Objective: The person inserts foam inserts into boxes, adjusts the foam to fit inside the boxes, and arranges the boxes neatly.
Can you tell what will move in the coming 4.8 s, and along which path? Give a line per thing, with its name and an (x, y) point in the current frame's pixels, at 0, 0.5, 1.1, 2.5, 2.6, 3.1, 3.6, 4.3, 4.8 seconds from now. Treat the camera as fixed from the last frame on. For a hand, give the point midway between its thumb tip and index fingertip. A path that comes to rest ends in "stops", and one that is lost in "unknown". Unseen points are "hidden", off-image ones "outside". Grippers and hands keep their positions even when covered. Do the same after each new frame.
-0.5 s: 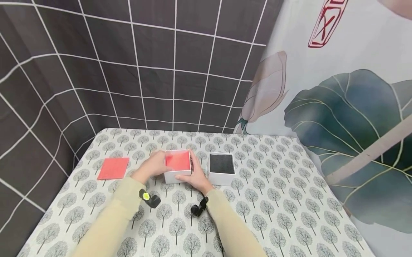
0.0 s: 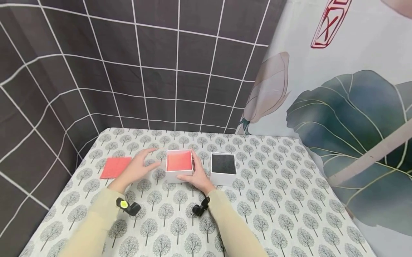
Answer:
red square foam sheet: (115, 167) (115, 167) (121, 168) (125, 169) (127, 168) (139, 162) (157, 158) (179, 159) (181, 159)
left hand: (160, 155) (138, 161) (125, 171) (131, 169) (133, 168) (148, 162) (166, 161) (185, 160) (188, 161)

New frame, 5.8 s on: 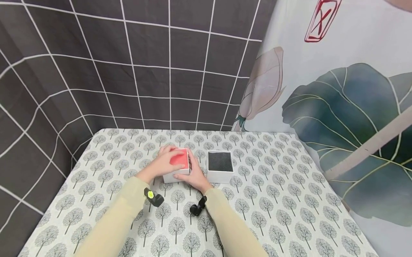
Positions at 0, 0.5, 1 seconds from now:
left hand: (186, 159) (186, 159) (170, 157)

